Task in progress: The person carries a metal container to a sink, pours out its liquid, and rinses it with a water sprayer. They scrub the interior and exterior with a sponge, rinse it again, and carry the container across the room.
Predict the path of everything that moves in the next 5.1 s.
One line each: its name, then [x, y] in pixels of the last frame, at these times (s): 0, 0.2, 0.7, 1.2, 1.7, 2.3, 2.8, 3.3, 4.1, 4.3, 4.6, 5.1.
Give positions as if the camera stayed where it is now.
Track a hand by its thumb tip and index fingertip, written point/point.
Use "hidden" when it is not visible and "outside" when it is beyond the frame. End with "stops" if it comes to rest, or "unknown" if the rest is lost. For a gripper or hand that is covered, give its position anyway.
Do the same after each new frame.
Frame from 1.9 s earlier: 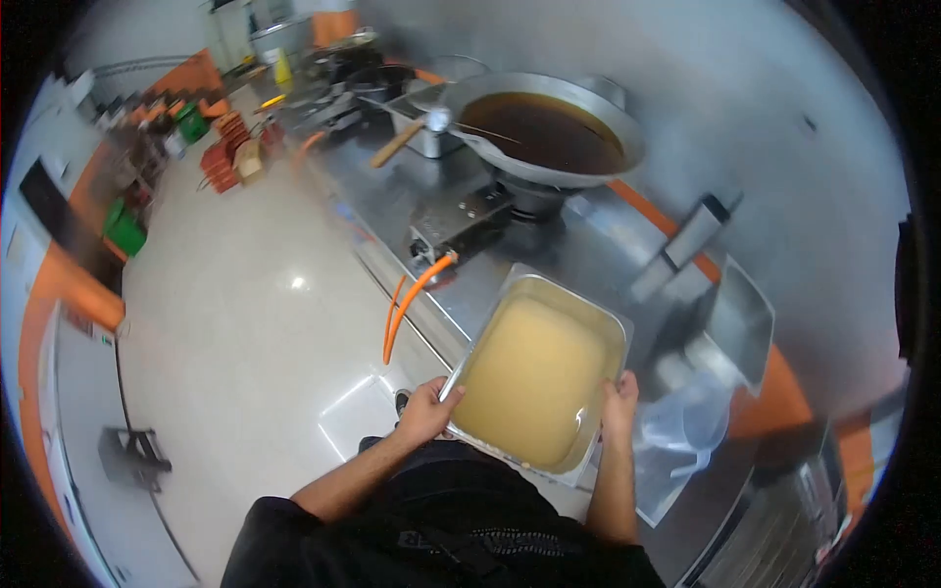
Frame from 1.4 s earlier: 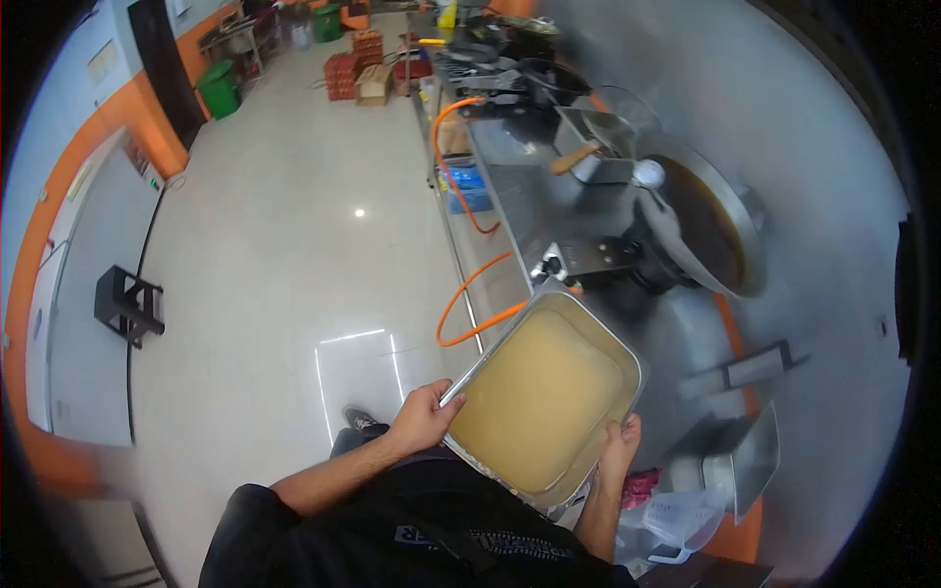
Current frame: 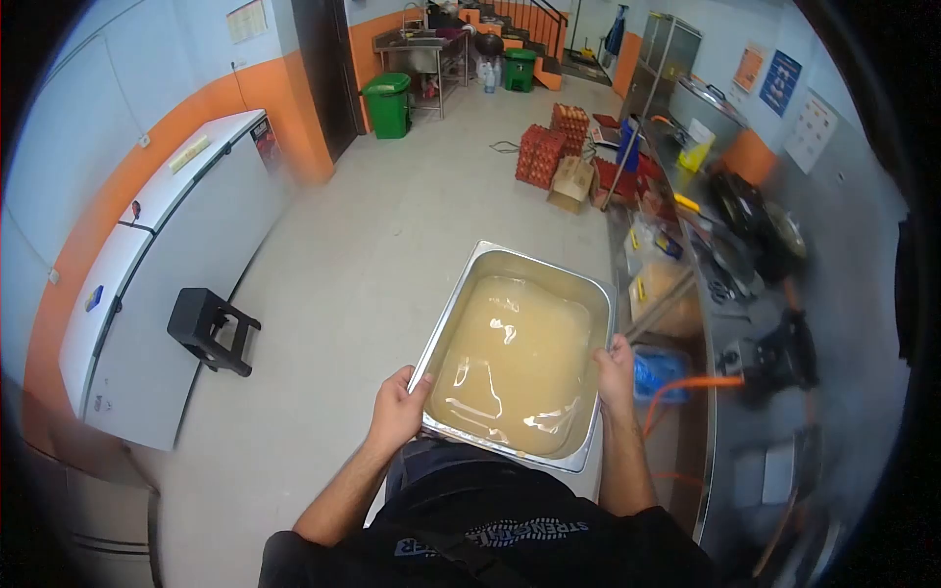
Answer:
rectangular metal container: [515, 357] [497, 274] [478, 149] [474, 97] [470, 70] [470, 48] [470, 39] [463, 29] [449, 25] stops
left hand: [428, 375]/[431, 384] [422, 281]/[426, 291] [428, 146]/[428, 154] [436, 97]/[437, 101] [443, 66]/[442, 71] [448, 45]/[449, 49] [452, 36]/[452, 40] [450, 31]/[451, 33] stops
right hand: [594, 352]/[597, 342] [574, 276]/[576, 271] [534, 159]/[535, 155] [513, 101]/[514, 99] [501, 76]/[502, 74] [492, 49]/[493, 49] [490, 40]/[491, 40] [477, 26]/[478, 26] [454, 19]/[454, 20] [449, 19]/[449, 20] [445, 20]/[445, 21] [438, 18]/[440, 19]

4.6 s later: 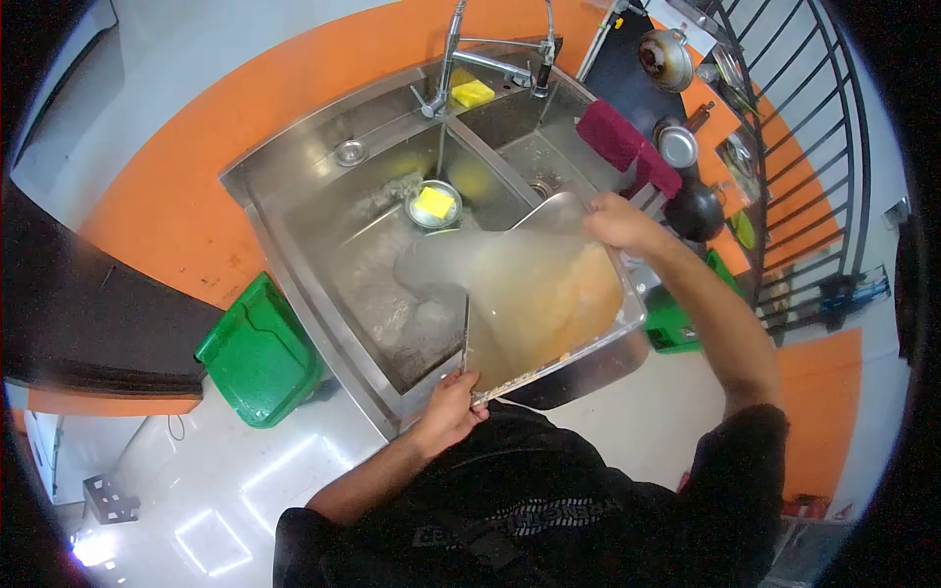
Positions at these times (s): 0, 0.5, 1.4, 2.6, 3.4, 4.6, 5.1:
rectangular metal container: [553, 304] [551, 290] [511, 277] [427, 246] [444, 246] [441, 268] [436, 274]
water sprayer head with hose: [544, 73] [544, 73] [544, 73] [544, 73] [560, 111] [571, 86] [571, 86]
left hand: [477, 370]/[484, 372] [479, 370]/[488, 370] [439, 352]/[445, 351] [396, 278]/[394, 289] [422, 274]/[419, 283] [431, 279]/[417, 280] [431, 282]/[419, 283]
right hand: [589, 223]/[590, 214] [560, 194]/[568, 198] [530, 180]/[544, 186] [557, 61]/[563, 54] [523, 121]/[520, 125] [432, 114]/[439, 85] [402, 108]/[410, 84]

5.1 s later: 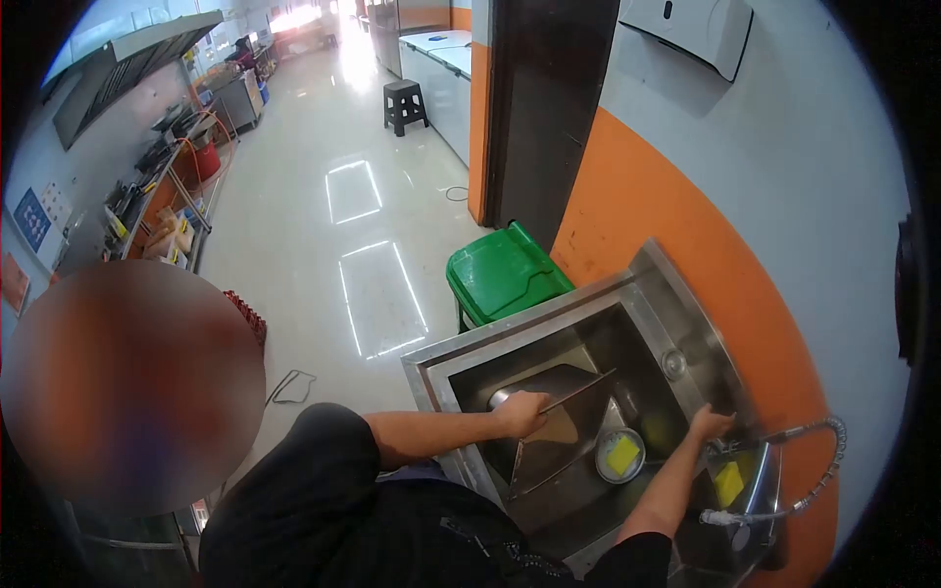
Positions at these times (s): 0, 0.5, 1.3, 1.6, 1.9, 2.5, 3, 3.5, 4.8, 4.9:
rectangular metal container: [550, 423] [551, 424] [555, 438] [576, 443] [582, 444] [589, 436] [591, 437] [572, 450] [606, 429] [603, 428]
water sprayer head with hose: [712, 519] [712, 519] [683, 487] [690, 500] [693, 506] [698, 507] [675, 516] [666, 514] [671, 509] [664, 509]
left hand: [544, 417]/[545, 408] [548, 414]/[550, 406] [555, 422]/[556, 410] [559, 418]/[550, 414] [555, 417]/[545, 416] [546, 416]/[529, 413] [574, 420]/[565, 415] [574, 421]/[556, 413] [594, 393]/[596, 385] [588, 392]/[591, 384]
right hand: [714, 408]/[736, 411] [654, 510]/[671, 514] [698, 467]/[693, 465] [702, 473]/[695, 477] [700, 477]/[692, 483] [705, 479]/[694, 486] [686, 484]/[676, 492] [678, 485]/[669, 493] [694, 493]/[684, 502] [689, 495]/[678, 503]

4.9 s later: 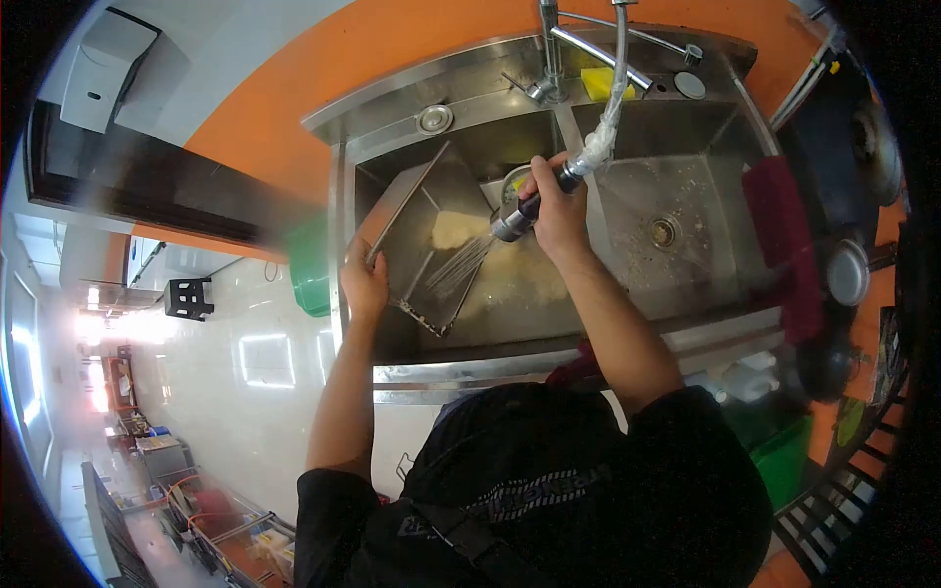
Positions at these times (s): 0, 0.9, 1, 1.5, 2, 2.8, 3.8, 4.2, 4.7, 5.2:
rectangular metal container: [431, 240] [450, 262] [450, 260] [445, 256] [450, 258] [454, 257] [477, 268] [479, 272] [472, 268] [442, 276]
water sprayer head with hose: [534, 203] [602, 203] [616, 195] [592, 154] stops
yellow sponge: [522, 185] [522, 185] [522, 185] [522, 185] [519, 204] [452, 305] [499, 302] [477, 320] [488, 313] [437, 256]
left hand: [380, 252]/[372, 248] [408, 291]/[406, 299] [409, 295]/[406, 302] [413, 301]/[408, 304] [423, 308]/[421, 304] [431, 300]/[426, 291] [459, 312]/[452, 302] [463, 318]/[456, 305] [450, 317]/[441, 299] [397, 344]/[392, 310]
right hand: [535, 160]/[545, 175] [590, 167]/[595, 171] [599, 168]/[623, 149] [506, 206]/[507, 186] [528, 211]/[525, 193] [469, 317]/[460, 305] [507, 313]/[503, 304] [485, 333]/[481, 324] [493, 315]/[495, 310] [440, 267]/[438, 262]

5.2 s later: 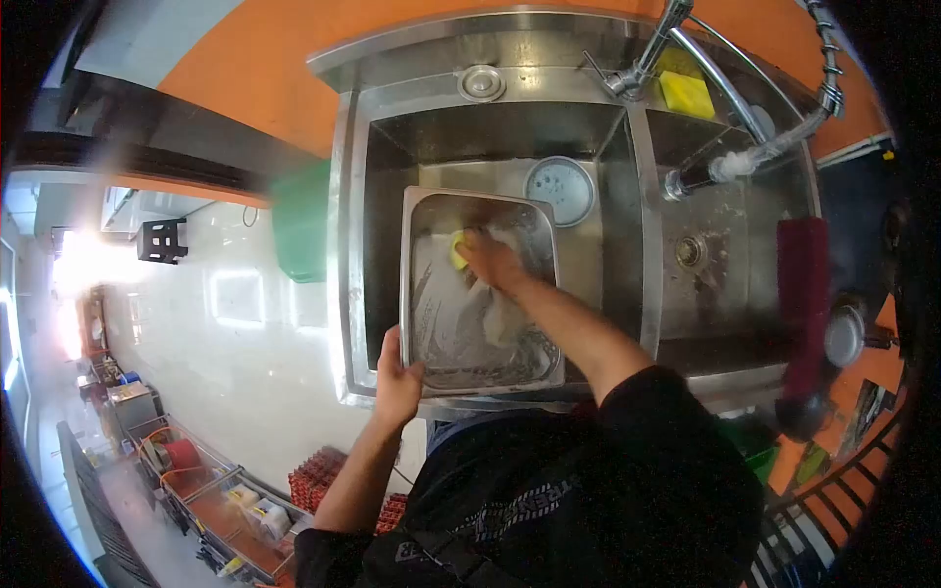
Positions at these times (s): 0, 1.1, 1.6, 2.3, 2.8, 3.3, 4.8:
rectangular metal container: [481, 291] [510, 307] [513, 313] [467, 311] [512, 283] [520, 317] [497, 337]
yellow sponge: [462, 248] [469, 225] [541, 230] [483, 239] [527, 189] [447, 246] [478, 265]
left hand: [420, 368]/[416, 327] [450, 395]/[440, 372] [427, 393]/[418, 373] [411, 299]/[402, 293] [427, 300]/[410, 308] [453, 296]/[435, 290] [431, 305]/[412, 295]
right hand: [463, 261]/[459, 252] [485, 246]/[470, 230] [560, 251]/[551, 235] [496, 262]/[500, 233] [533, 215]/[536, 186] [483, 274]/[459, 266] [512, 290]/[481, 264]

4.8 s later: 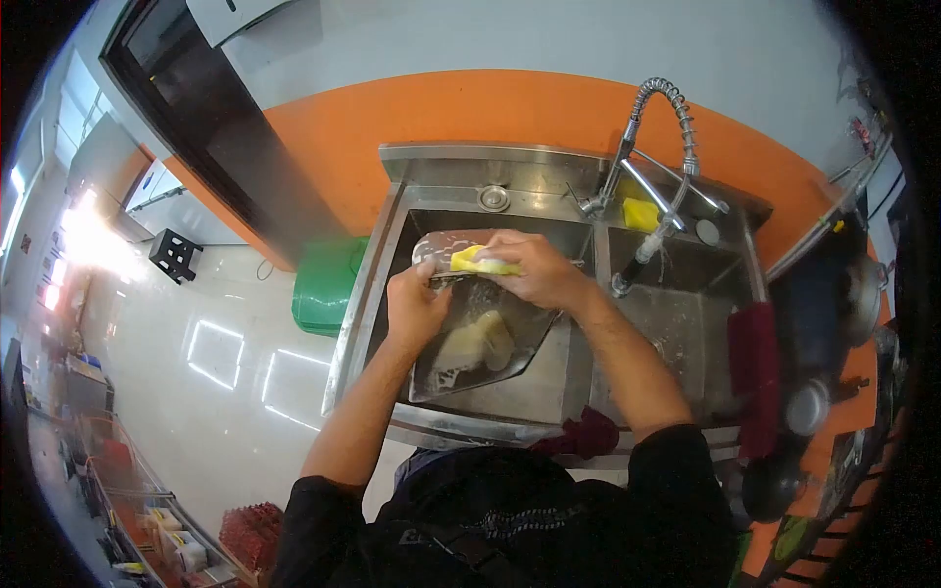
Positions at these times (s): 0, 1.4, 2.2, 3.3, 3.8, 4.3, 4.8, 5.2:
rectangular metal container: [482, 316] [472, 306] [475, 298] [478, 261] [493, 280] [478, 241] [493, 251] [495, 261]
yellow sponge: [479, 262] [542, 235] [545, 193] [456, 337] [401, 267] [407, 304] [400, 269] [407, 266]
left hand: [446, 289]/[438, 276] [420, 273]/[415, 256] [417, 260]/[412, 252] [384, 251]/[366, 224] [392, 271]/[377, 244] [363, 243]/[347, 221] [373, 255]/[358, 228] [384, 240]/[367, 228]
right hand: [496, 279]/[482, 258] [552, 256]/[541, 235] [551, 215]/[553, 193] [456, 352]/[459, 327] [408, 279]/[408, 254] [413, 320]/[415, 295] [402, 283]/[395, 251] [418, 291]/[413, 261]

